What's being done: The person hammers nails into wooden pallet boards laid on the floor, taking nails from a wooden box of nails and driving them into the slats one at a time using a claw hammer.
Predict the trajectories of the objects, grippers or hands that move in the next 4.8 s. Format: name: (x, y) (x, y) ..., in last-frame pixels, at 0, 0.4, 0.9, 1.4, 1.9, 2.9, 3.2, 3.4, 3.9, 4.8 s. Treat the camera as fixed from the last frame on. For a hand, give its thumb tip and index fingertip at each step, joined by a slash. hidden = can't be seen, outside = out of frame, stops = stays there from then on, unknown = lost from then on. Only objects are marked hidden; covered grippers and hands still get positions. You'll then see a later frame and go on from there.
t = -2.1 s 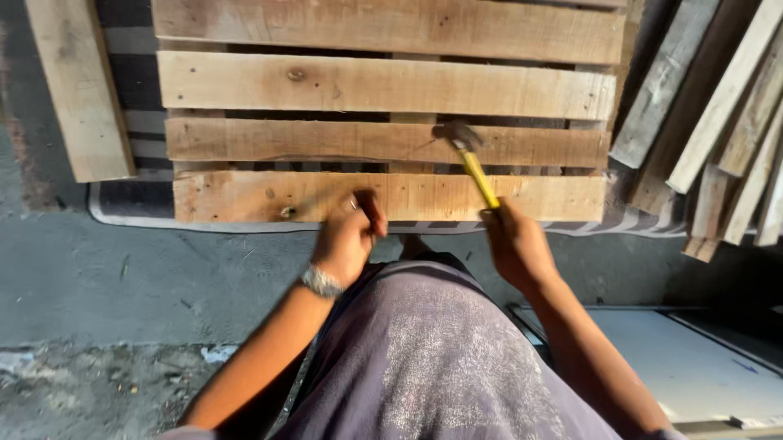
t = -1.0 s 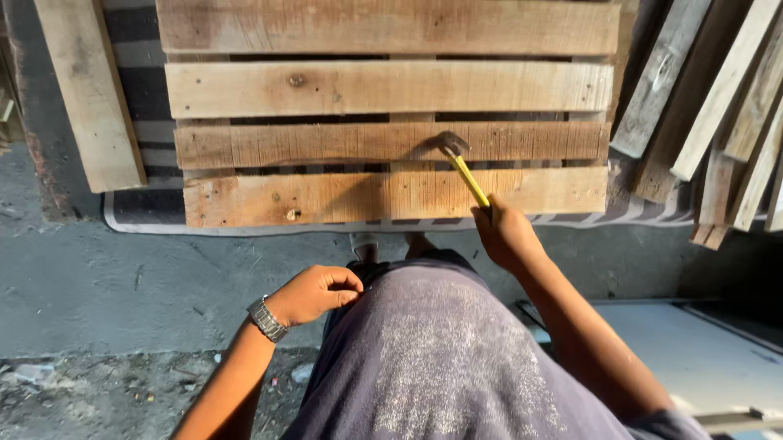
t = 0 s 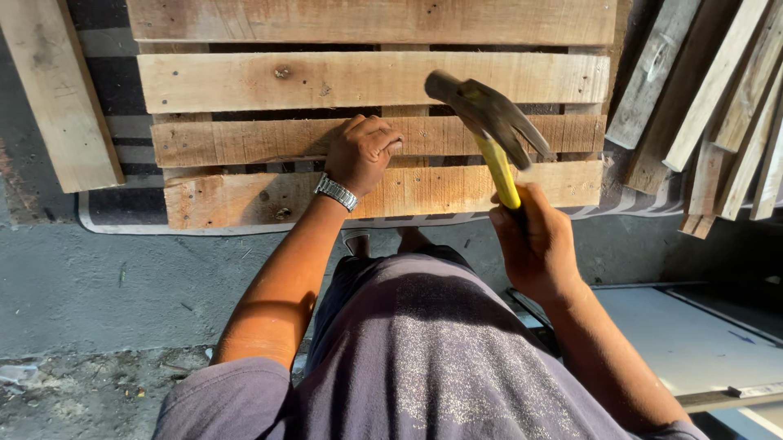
yellow-handled claw hammer: (495, 159) (484, 166) (678, 266) (438, 176) (449, 163) (499, 68) (492, 65) (473, 78) (519, 45) (617, 90)
left hand: (400, 142)/(399, 140) (401, 143)/(398, 145) (352, 113)/(357, 113) (348, 95)/(356, 94) (352, 99)/(354, 93) (414, 66)/(415, 61) (412, 68)/(413, 62) (410, 67)/(412, 65) (376, 62)/(375, 55) (396, 226)/(400, 225)
right hand: (498, 218)/(502, 209) (509, 208)/(500, 224) (566, 222)/(543, 221) (466, 215)/(469, 220) (451, 209)/(459, 211) (518, 115)/(521, 109) (505, 108)/(511, 109) (503, 117)/(509, 117) (553, 72)/(536, 92) (507, 101)/(516, 111)

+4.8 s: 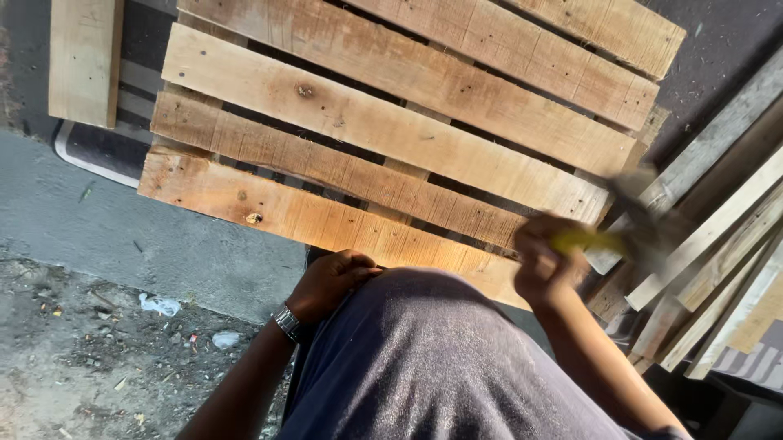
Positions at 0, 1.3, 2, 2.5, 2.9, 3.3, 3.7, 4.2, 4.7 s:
yellow-handled claw hammer: (599, 241) (511, 184) (493, 199) (479, 183) (500, 195) (593, 209) (572, 169) (535, 184) (584, 252)
left hand: (361, 272)/(367, 271) (404, 150)/(406, 149) (392, 143)/(394, 137) (404, 145)/(407, 142) (408, 148)/(412, 145) (389, 128)/(382, 123) (369, 131)/(350, 126) (374, 130)/(353, 117) (375, 132)/(356, 122)
right hand: (503, 206)/(508, 217) (509, 230)/(512, 211) (491, 231)/(492, 221) (482, 221)/(489, 223) (493, 226)/(496, 216) (544, 221)/(524, 228) (543, 208)/(525, 209) (507, 212)/(510, 200) (504, 233)/(509, 231)

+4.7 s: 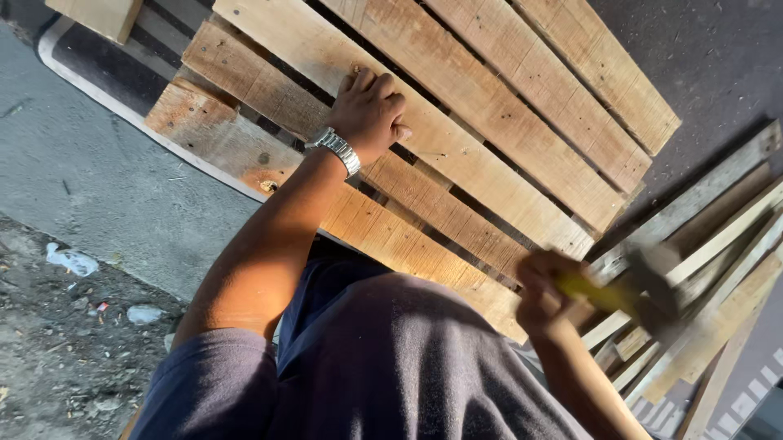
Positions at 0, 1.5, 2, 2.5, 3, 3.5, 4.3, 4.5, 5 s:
yellow-handled claw hammer: (599, 293) (451, 244) (451, 240) (454, 229) (458, 223) (459, 216) (471, 210) (485, 188) (573, 97)
handful of dark nails: hidden hidden outside outside outside outside (543, 19) (538, 23) (529, 24)
left hand: (408, 134)/(391, 120) outside outside outside outside outside (557, 26)/(554, 25) (545, 31)/(546, 27) (546, 27)/(550, 23)
right hand: (527, 261)/(528, 260) (450, 261)/(457, 262) (451, 260)/(463, 261) (453, 250)/(461, 255) (456, 246)/(463, 252) (460, 239)/(469, 243) (462, 238)/(462, 237) (477, 211)/(480, 212) (555, 140)/(562, 132)

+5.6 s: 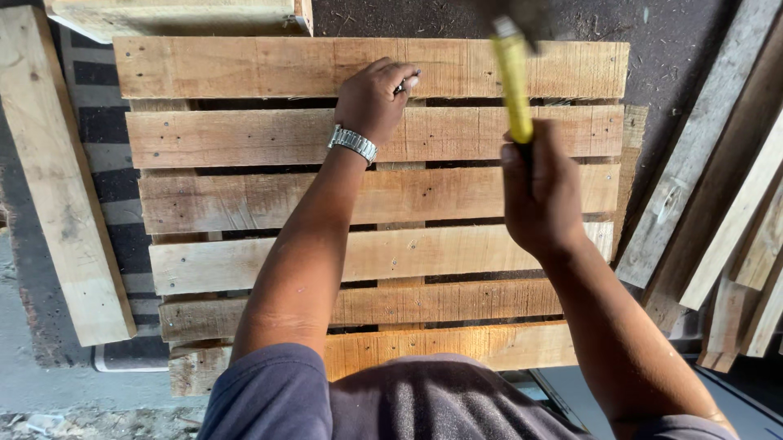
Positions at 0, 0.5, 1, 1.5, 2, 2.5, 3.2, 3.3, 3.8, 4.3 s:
yellow-handled claw hammer: (514, 79) (638, 42) (703, 143) (518, 134) (516, 77) (641, 101) (461, 113) (468, 112) (472, 232) (493, 225)
handful of dark nails: (400, 88) (357, 49) (356, 49) (354, 49) (356, 44) (353, 45) (349, 46) (348, 47) (366, 254) (382, 200)
left hand: (410, 80)/(413, 68) (365, 39)/(369, 42) (364, 39)/(370, 36) (361, 40)/(367, 37) (361, 41)/(364, 27) (376, 49)/(383, 40) (378, 52)/(380, 23) (362, 42)/(359, 19) (365, 225)/(370, 223) (384, 172)/(390, 175)
right hand: (513, 153)/(516, 153) (572, 152)/(567, 148) (572, 174)/(564, 174) (504, 145)/(503, 162) (519, 135)/(512, 147) (528, 130)/(515, 138) (487, 140)/(495, 152) (485, 154)/(500, 163) (482, 268)/(488, 275) (495, 261)/(489, 265)

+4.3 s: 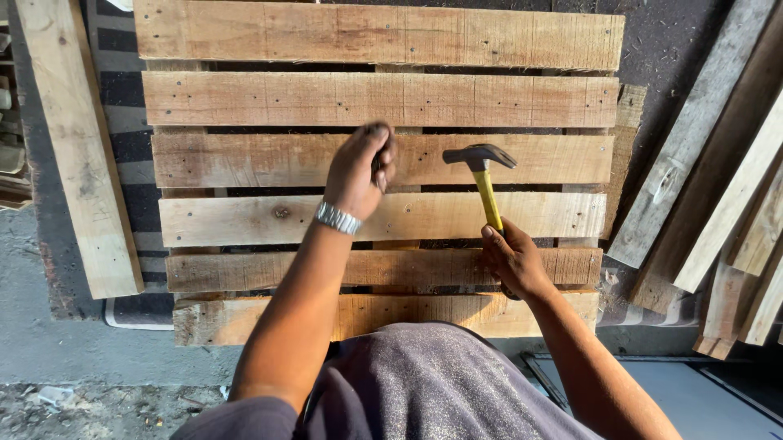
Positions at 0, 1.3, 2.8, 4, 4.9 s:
yellow-handled claw hammer: (487, 196) (485, 91) (639, 93) (455, 116) (457, 133)
handful of dark nails: (378, 163) (401, 92) hidden (345, 147) (369, 125)
left hand: (379, 134)/(386, 139) (419, 81)/(414, 77) (333, 80)/(339, 90) (336, 103)/(349, 109) (395, 101)/(394, 97)
right hand: (488, 230)/(482, 235) (491, 145)/(492, 136) (534, 154)/(519, 146) (465, 158)/(474, 161) (465, 177)/(470, 181)

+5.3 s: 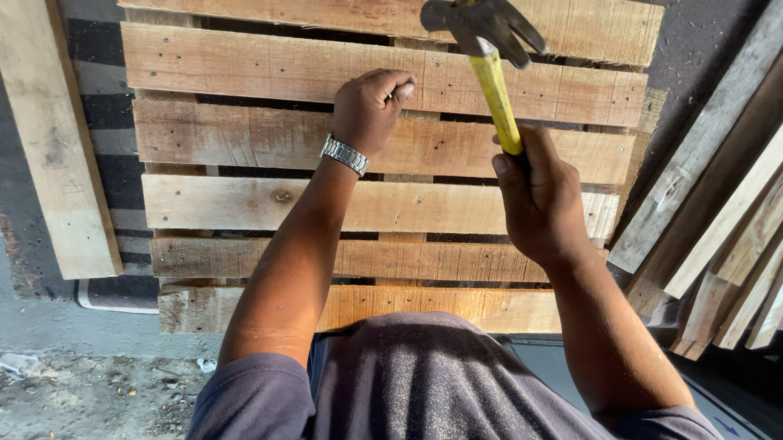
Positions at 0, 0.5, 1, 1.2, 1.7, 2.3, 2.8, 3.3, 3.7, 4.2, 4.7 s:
yellow-handled claw hammer: (495, 95) (464, 109) (468, 108) (644, 69) (597, 114) (508, 65) (741, 30) (451, 114) (487, 164) (483, 220) (485, 218)
handful of dark nails: (391, 95) (399, 90) (394, 185) (392, 223) (386, 321) (375, 320) (382, 323) (364, 333) (320, 297) (332, 207) hidden
left hand: (412, 84)/(411, 79) (412, 83)/(411, 82) (418, 82)/(415, 77) (377, 58)/(383, 66) (384, 300)/(399, 297) (376, 298)/(390, 287) (387, 330)/(401, 305) (367, 343)/(386, 331) (326, 278)/(335, 281) (347, 178)/(359, 181) (362, 152)/(365, 164)
right hand: (499, 155)/(501, 139) (472, 157)/(481, 156) (480, 158)/(488, 159) (553, 159)/(555, 161) (502, 149)/(506, 143) (509, 139)/(507, 146) (582, 122)/(563, 122) (460, 151)/(471, 152) (480, 217)/(485, 225) (466, 247)/(464, 257) (473, 246)/(467, 258)

